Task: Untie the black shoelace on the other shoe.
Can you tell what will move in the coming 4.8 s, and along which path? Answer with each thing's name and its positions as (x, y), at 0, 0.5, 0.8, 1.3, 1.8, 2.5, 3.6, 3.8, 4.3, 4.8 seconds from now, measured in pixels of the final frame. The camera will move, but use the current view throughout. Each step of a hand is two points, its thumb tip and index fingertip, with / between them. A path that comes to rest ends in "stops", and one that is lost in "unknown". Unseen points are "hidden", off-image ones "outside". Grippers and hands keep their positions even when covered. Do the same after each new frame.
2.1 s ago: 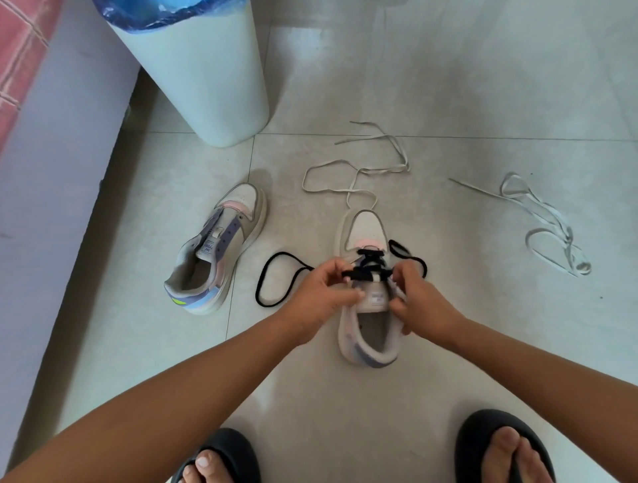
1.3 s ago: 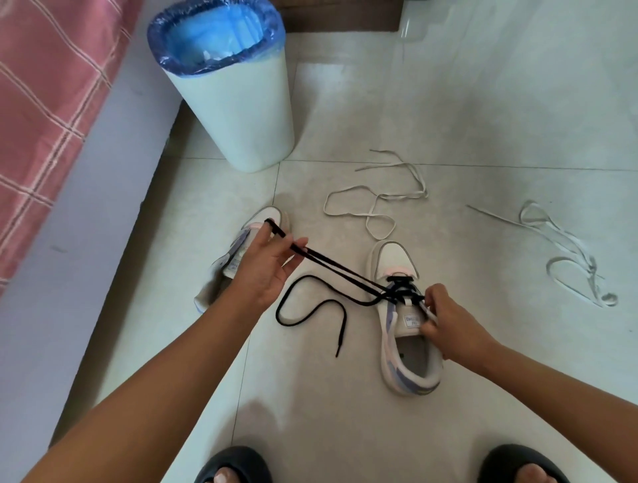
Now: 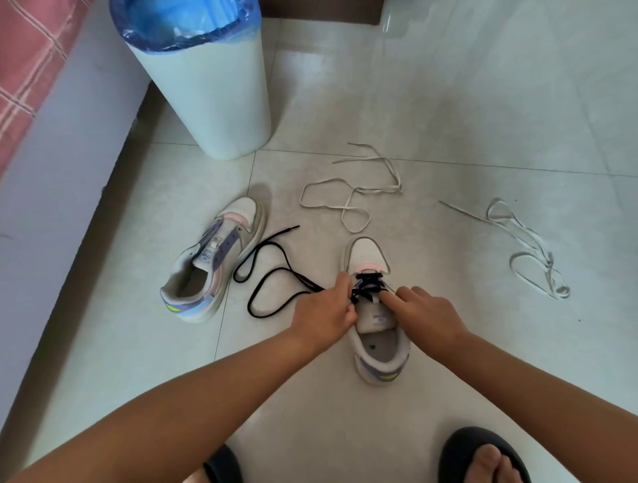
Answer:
white and purple sneaker: (374, 313) (367, 312) (361, 313) (352, 315) (353, 314) (349, 310) (358, 327) (363, 321) (361, 316) (364, 315)
black shoelace: (364, 286) (359, 285) (373, 288) (385, 289) (382, 289) (372, 279) (354, 293) (382, 258) (372, 275) (372, 277)
left hand: (352, 299)/(345, 288) (344, 298)/(340, 287) (336, 299)/(335, 289) (332, 299)/(328, 288) (333, 298)/(327, 290) (337, 301)/(327, 299) (342, 268)/(350, 260) (379, 231)/(381, 213) (346, 297)/(333, 316) (316, 306)/(320, 304)
right hand: (415, 327)/(394, 304) (372, 306)/(372, 300) (439, 243)/(447, 268) (528, 234)/(529, 256) (541, 262)/(540, 253) (489, 211)/(474, 223) (358, 317)/(356, 313) (352, 285)/(357, 293) (385, 295)/(394, 301) (377, 352)/(387, 348)

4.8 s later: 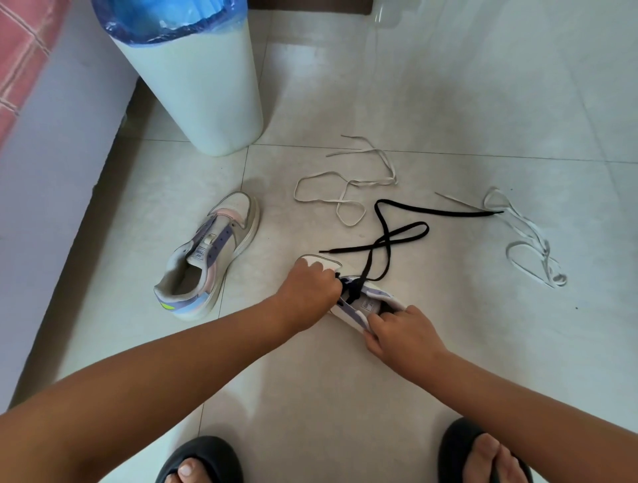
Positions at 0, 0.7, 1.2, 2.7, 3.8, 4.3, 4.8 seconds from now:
white and purple sneaker: (360, 308) (356, 307) (360, 302) (366, 296) (366, 295) (374, 297) (357, 301)
black shoelace: (367, 269) (365, 279) (358, 279) (365, 275) (361, 275) (368, 270) (367, 274)
left hand: (312, 299)/(316, 297) (311, 283)/(302, 288) (297, 274)/(290, 275) (350, 286)/(346, 281) (312, 307)/(323, 300) (379, 294)/(360, 288) (346, 293)/(340, 282)
right hand: (374, 344)/(384, 340) (370, 345)/(381, 338) (372, 341)/(382, 335) (374, 343)/(386, 334) (371, 334)/(385, 329) (379, 284)/(382, 284) (387, 294)/(390, 285)

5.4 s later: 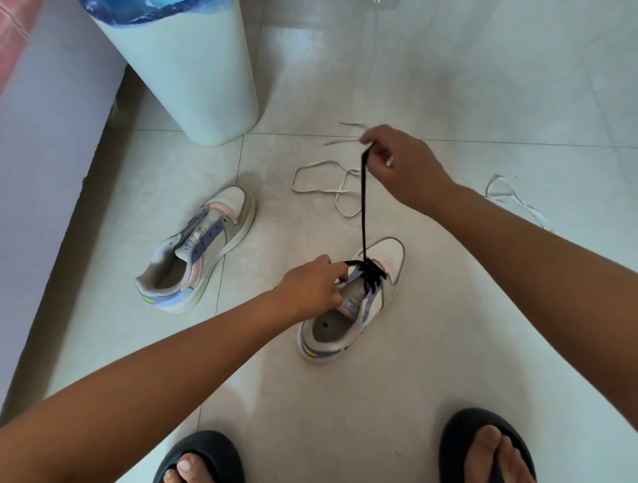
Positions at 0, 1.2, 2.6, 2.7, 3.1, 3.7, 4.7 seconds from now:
white and purple sneaker: (352, 301) (347, 301) (340, 302) (341, 303) (336, 301) (332, 299) (329, 298)
black shoelace: (366, 259) (350, 265) (346, 269) (349, 270) (344, 267) stops
left hand: (337, 290)/(343, 277) (323, 294)/(334, 275) (313, 294)/(320, 279) (312, 291)/(318, 279) (312, 292)/(313, 281) (307, 288)/(309, 279) (307, 287)/(306, 279)
right hand: (370, 157)/(363, 134) (386, 286)/(390, 279) (365, 294)/(358, 288) (389, 307)/(371, 300) (359, 303)/(365, 289) (359, 300)/(364, 291) (373, 313)/(375, 306)

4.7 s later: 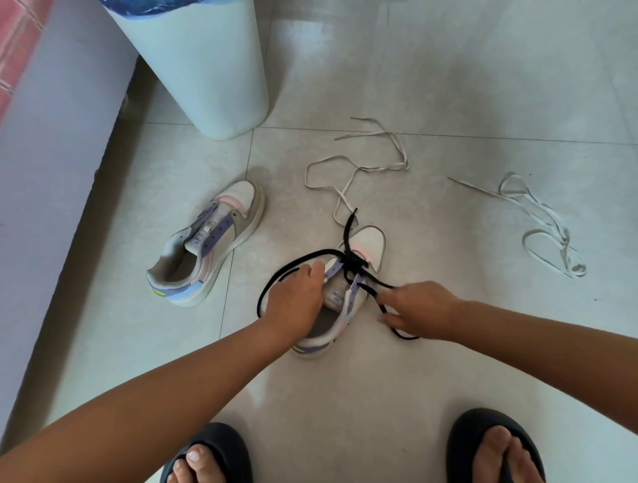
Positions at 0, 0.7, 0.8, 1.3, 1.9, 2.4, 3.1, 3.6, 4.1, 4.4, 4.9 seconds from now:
white and purple sneaker: (338, 294) (341, 295) (340, 294) (339, 290) (346, 297) (341, 301) (343, 300) (341, 300) (330, 287) (353, 285) (357, 285)
black shoelace: (352, 262) (357, 266) (358, 267) (347, 256) (350, 267) (352, 269) (299, 301) (334, 279) (339, 264) (353, 260) (352, 266)
left hand: (316, 283)/(315, 275) (318, 282)/(317, 273) (317, 283)/(317, 272) (326, 277)/(316, 277) (323, 272)/(321, 260) (340, 274)/(346, 272) (250, 342)/(256, 336) (335, 294)/(322, 277) (318, 285)/(312, 283) (360, 306)/(364, 320) (341, 284)/(335, 275)
right hand: (382, 310)/(384, 303) (411, 312)/(396, 309) (447, 333)/(440, 334) (350, 280)/(367, 289) (370, 280)/(372, 262) (355, 277)/(358, 272) (338, 258)/(336, 249) (344, 261)/(336, 274) (438, 268)/(432, 290) (482, 212)/(473, 222) (374, 254)/(362, 242)

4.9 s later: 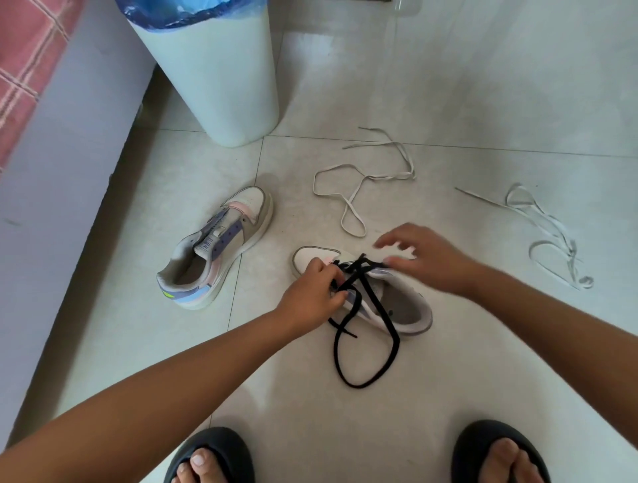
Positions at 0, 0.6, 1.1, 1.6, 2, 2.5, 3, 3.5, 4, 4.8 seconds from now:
white and purple sneaker: (364, 292) (367, 292) (368, 292) (371, 284) (364, 288) (375, 282) (382, 275) (378, 273) stops
black shoelace: (359, 273) (360, 272) (362, 272) (356, 278) (361, 280) (388, 252) (396, 232) (392, 235) (392, 236) (367, 239)
left hand: (348, 290)/(342, 282) (332, 284)/(336, 277) (323, 284)/(328, 284) (336, 291)/(335, 292) (324, 298)/(334, 295) (354, 250)/(353, 260) (359, 282)/(363, 270) (339, 277)/(348, 275) (349, 273)/(347, 272) (355, 295)/(352, 294)
right hand: (381, 262)/(370, 249) (401, 269)/(397, 245) (374, 271)/(366, 262) (363, 303)/(376, 291) (372, 272)/(373, 281) (477, 148)/(473, 147) (505, 139)/(478, 134) (408, 254)/(407, 232) (378, 279)/(388, 278) (396, 274)/(400, 266)

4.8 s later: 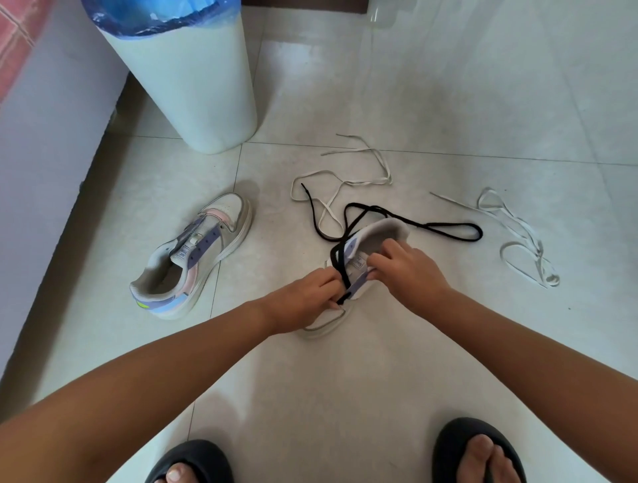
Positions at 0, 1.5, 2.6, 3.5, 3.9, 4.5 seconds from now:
white and purple sneaker: (355, 273) (345, 269) (342, 268) (334, 271) stops
black shoelace: (345, 244) (338, 271) (342, 273) (332, 276) (327, 276) (331, 289)
left hand: (334, 300)/(331, 299) (339, 273)/(328, 262) (334, 274)/(322, 261) (325, 275)/(314, 259) (322, 273)/(310, 258) (318, 274)/(307, 259)
right hand: (374, 277)/(377, 269) (377, 297)/(367, 292) (409, 254)/(404, 282) (387, 294)/(380, 304) (355, 307)/(356, 310) (393, 385)/(401, 378)

